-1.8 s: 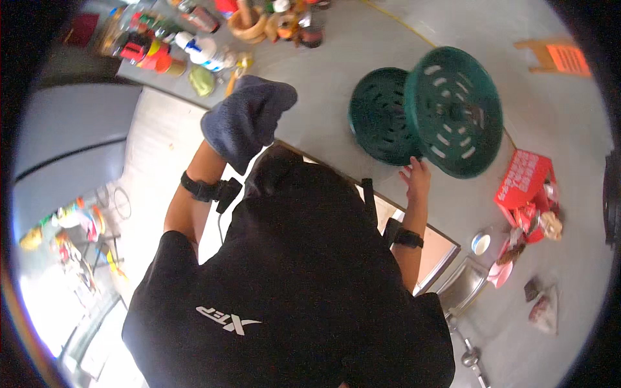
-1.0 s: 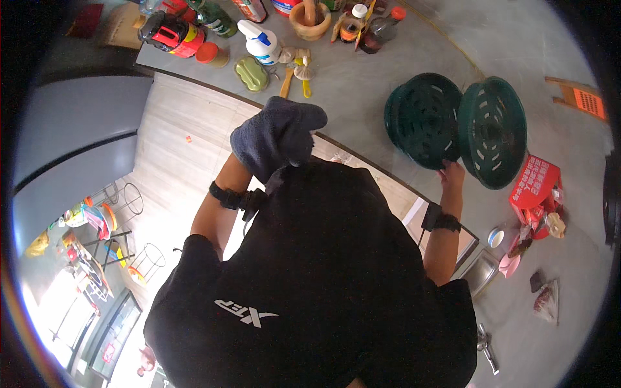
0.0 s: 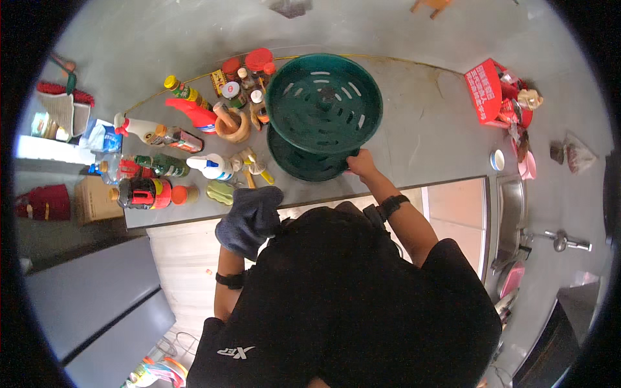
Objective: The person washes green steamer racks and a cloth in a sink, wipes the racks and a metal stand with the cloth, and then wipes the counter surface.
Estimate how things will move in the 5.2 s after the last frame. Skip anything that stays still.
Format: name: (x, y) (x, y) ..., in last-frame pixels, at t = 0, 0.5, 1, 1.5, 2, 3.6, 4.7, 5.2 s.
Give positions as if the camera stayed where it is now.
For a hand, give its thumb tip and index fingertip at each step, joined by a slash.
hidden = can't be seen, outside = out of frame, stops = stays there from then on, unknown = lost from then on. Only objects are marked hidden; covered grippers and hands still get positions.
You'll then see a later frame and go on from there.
dark blue cloth: (249, 220) (307, 210) (365, 212) (353, 217) (339, 242) (410, 173) (445, 131) (444, 111)
left hand: (267, 213)/(270, 198) (327, 214)/(339, 199) (377, 217)/(383, 203) (376, 219)/(375, 208) (355, 245)/(351, 231) (405, 198)/(410, 175) (452, 144)/(441, 136) (454, 123)/(443, 116)
right hand: (346, 157)/(346, 155) (352, 186)/(351, 191) (376, 232)/(378, 224) (356, 239)/(348, 228) (368, 253)/(372, 253) (425, 167)/(429, 158) (450, 116)/(463, 113) (446, 91)/(455, 85)

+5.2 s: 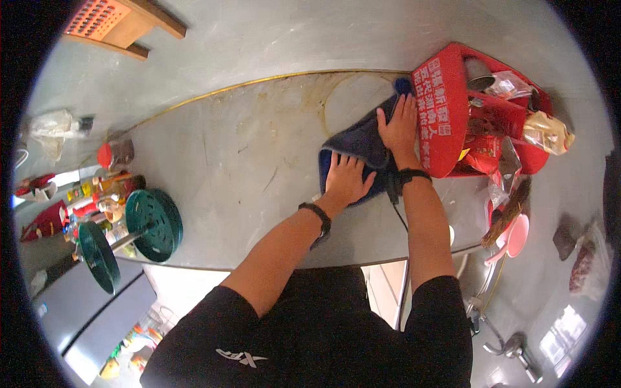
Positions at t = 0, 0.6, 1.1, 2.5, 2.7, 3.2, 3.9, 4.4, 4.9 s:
dark blue cloth: (365, 147) (344, 151) (272, 189) (287, 172) (290, 148) (298, 130) (346, 144) (352, 115) (341, 199)
left hand: (374, 174)/(360, 156) (356, 175)/(342, 161) (270, 207)/(261, 198) (283, 189)/(281, 173) (285, 161)/(284, 140) (296, 140)/(291, 126) (343, 156)/(339, 141) (353, 124)/(349, 106) (342, 216)/(342, 183)
right hand: (379, 109)/(405, 95) (340, 111)/(359, 88) (279, 158)/(307, 137) (295, 159)/(312, 138) (298, 134)/(316, 112) (304, 116)/(326, 95) (355, 135)/(381, 117) (364, 106)/(389, 92) (353, 190)/(380, 176)

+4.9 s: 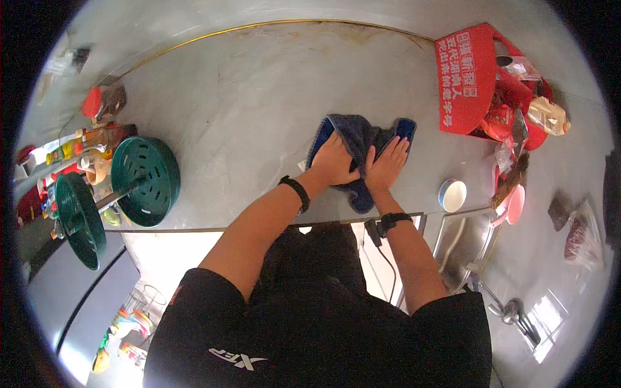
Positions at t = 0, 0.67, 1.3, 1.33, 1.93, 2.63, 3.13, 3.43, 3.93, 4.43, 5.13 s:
dark blue cloth: (359, 151) (393, 108) (386, 116) (387, 120) (394, 86) (307, 87) (288, 93) (304, 136) (258, 157) (239, 85) (345, 71)
left hand: (361, 168)/(363, 135) (394, 127)/(395, 98) (393, 135)/(394, 106) (389, 140)/(391, 110) (400, 111)/(391, 88) (314, 122)/(307, 99) (300, 125)/(292, 100) (300, 171)/(302, 148) (241, 144)/(213, 144) (247, 61)/(218, 49) (368, 64)/(343, 31)
right hand: (371, 144)/(399, 133) (402, 104)/(427, 89) (401, 107)/(428, 97) (398, 112)/(427, 103) (400, 58)/(427, 47) (306, 55)/(324, 28) (299, 66)/(311, 40) (323, 107)/(344, 85) (273, 144)/(298, 123) (255, 97)/(278, 75) (359, 90)/(391, 81)

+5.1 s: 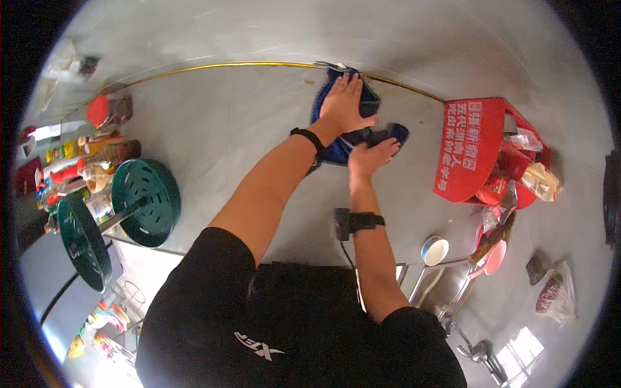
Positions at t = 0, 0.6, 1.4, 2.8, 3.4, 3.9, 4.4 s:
dark blue cloth: (353, 120) (390, 113) (252, 105) (305, 103) (355, 104) (408, 114) (336, 103)
left hand: (376, 117)/(358, 78) (411, 120)/(394, 90) (267, 88)/(245, 72) (320, 98)/(306, 76) (375, 108)/(367, 81) (431, 120)/(424, 103) (353, 100)/(341, 80)
right hand: (364, 141)/(395, 136) (403, 104)/(421, 95) (265, 96)/(266, 81) (322, 92)/(328, 75) (374, 97)/(378, 84) (427, 110)/(435, 99) (352, 92)/(358, 76)

